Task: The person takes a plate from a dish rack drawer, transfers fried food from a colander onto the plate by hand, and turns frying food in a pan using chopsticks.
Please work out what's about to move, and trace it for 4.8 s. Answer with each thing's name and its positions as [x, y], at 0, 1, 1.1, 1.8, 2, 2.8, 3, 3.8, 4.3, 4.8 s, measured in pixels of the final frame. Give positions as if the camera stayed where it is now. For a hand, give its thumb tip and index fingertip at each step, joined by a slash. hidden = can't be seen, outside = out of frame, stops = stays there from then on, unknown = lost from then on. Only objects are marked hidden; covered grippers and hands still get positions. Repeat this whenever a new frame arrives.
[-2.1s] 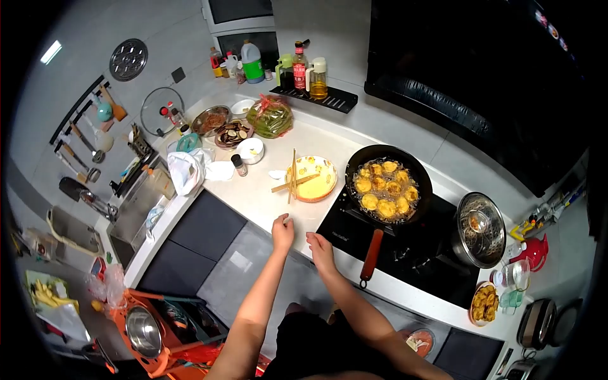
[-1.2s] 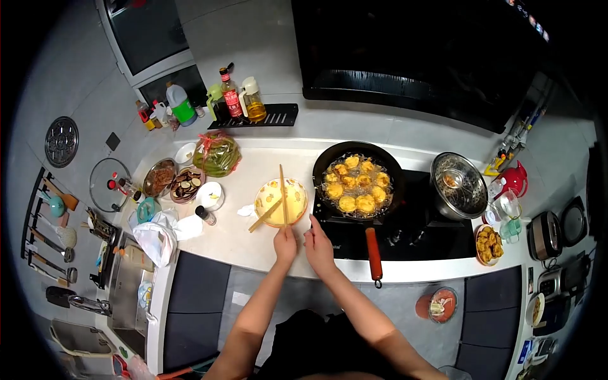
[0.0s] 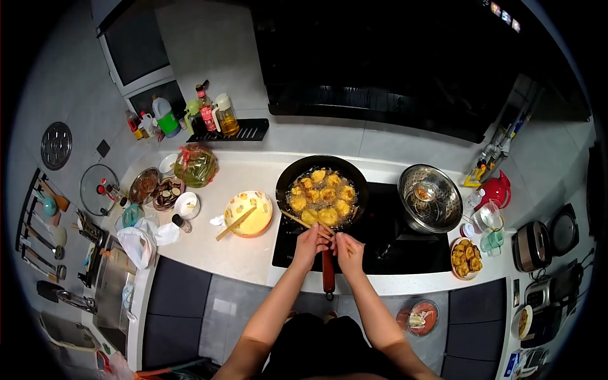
pair of wooden chopsticks: [309, 225] [337, 211] [334, 208] [331, 195] [329, 193] [351, 197] [350, 195] [354, 204] [348, 215] [352, 210]
left hand: [315, 225]/[326, 227] [270, 255]/[267, 248] [269, 257]/[264, 248] stops
right hand: [339, 234]/[332, 240] [345, 218]/[345, 212] [341, 215]/[340, 208] [335, 212]/[330, 205] [329, 209]/[327, 203] [369, 197]/[361, 199] [365, 197]/[358, 199] [367, 207]/[363, 209] [353, 220]/[354, 216] [365, 211]/[360, 215]

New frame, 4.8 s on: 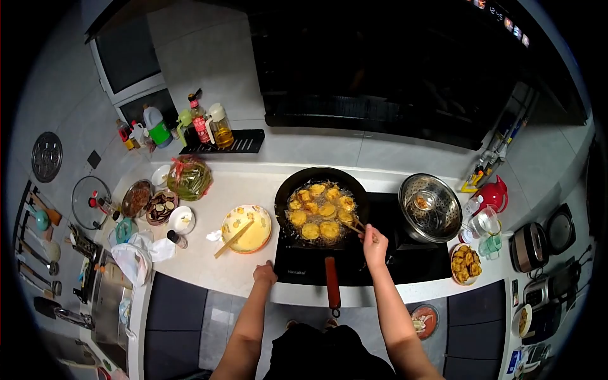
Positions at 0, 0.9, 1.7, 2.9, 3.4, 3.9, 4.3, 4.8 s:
pair of wooden chopsticks: [355, 226] [357, 227] [340, 236] [321, 244] [323, 238] [333, 234] [337, 235] [321, 237]
right hand: [368, 225]/[363, 230] [366, 229]/[364, 231] [346, 237]/[346, 237] [328, 247]/[327, 243] [325, 245]/[325, 243] [355, 228]/[346, 233] [351, 234]/[345, 239] [329, 238]/[327, 235]

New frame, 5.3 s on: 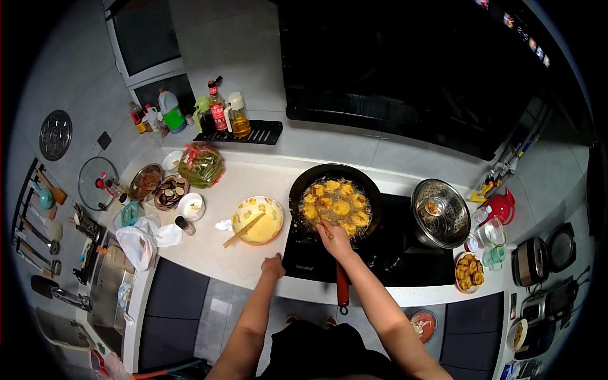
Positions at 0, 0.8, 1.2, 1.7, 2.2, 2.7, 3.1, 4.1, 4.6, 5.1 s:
pair of wooden chopsticks: [321, 220] [353, 213] [335, 224] [333, 219] [354, 220] [373, 206] [367, 217] [365, 209] [381, 219] [379, 219]
right hand: [318, 226]/[321, 222] [372, 215]/[364, 217] [353, 217]/[345, 225] [344, 219]/[342, 220] [356, 226]/[356, 223] [380, 210]/[378, 211] [378, 220]/[377, 217] [379, 208]/[373, 213] [392, 218]/[388, 224] [388, 222]/[384, 223]

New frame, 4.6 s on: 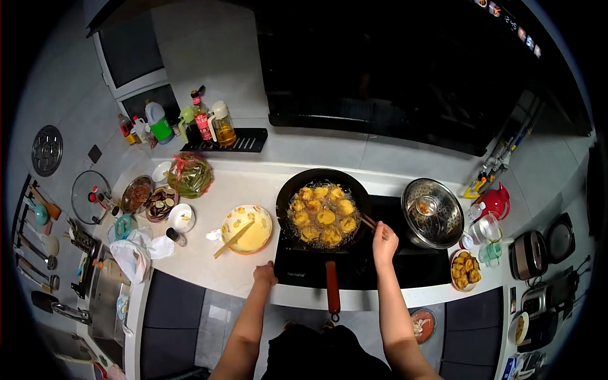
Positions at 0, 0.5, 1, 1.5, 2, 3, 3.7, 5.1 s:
pair of wooden chopsticks: [370, 223] [367, 224] [363, 218] [341, 237] [314, 236] [353, 234] [346, 203] [352, 233]
right hand: [381, 222]/[377, 228] [376, 226]/[373, 227] [372, 220]/[372, 219] [351, 233]/[351, 239] [323, 242]/[324, 238] [361, 233]/[362, 236] [353, 198]/[352, 199] [364, 232]/[363, 233]

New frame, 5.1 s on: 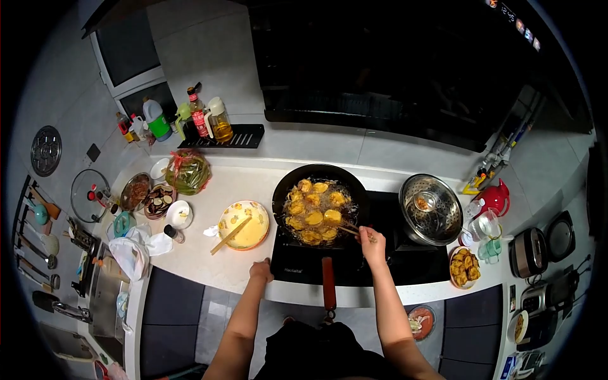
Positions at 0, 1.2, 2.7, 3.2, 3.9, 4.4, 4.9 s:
pair of wooden chopsticks: [349, 229] [347, 210] [325, 242] [326, 243] [361, 254] [431, 243] [432, 224]
left hand: [269, 275]/[266, 263] [269, 274]/[265, 262] [268, 275]/[265, 263] [268, 275]/[263, 263] [320, 273]/[326, 265] [416, 263]/[415, 261] [430, 252]/[433, 243]
right hand: [361, 228]/[359, 229] [354, 208]/[354, 206] [343, 231]/[340, 242] [344, 238]/[340, 246] [378, 268]/[369, 267] [447, 262]/[442, 258] [441, 241]/[441, 237]

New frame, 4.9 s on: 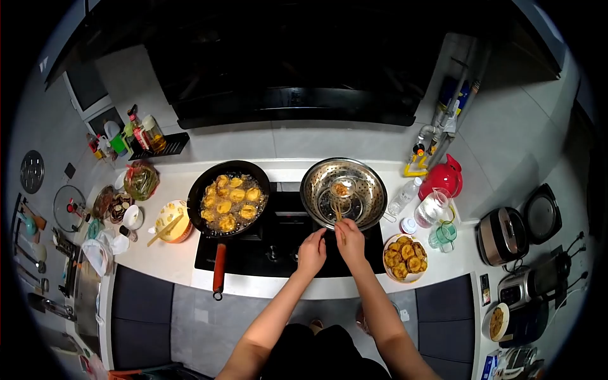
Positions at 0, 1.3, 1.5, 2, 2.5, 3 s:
left hand: [322, 239]/[325, 229] [319, 246]/[317, 246] [314, 250]/[318, 242] [353, 270]/[358, 262] [387, 273]/[382, 266] [391, 272]/[386, 262]
right hand: [338, 227]/[339, 223] [326, 237]/[334, 220] [336, 242]/[341, 226] [388, 276]/[391, 271] [412, 277]/[412, 278] [411, 281]/[412, 278]

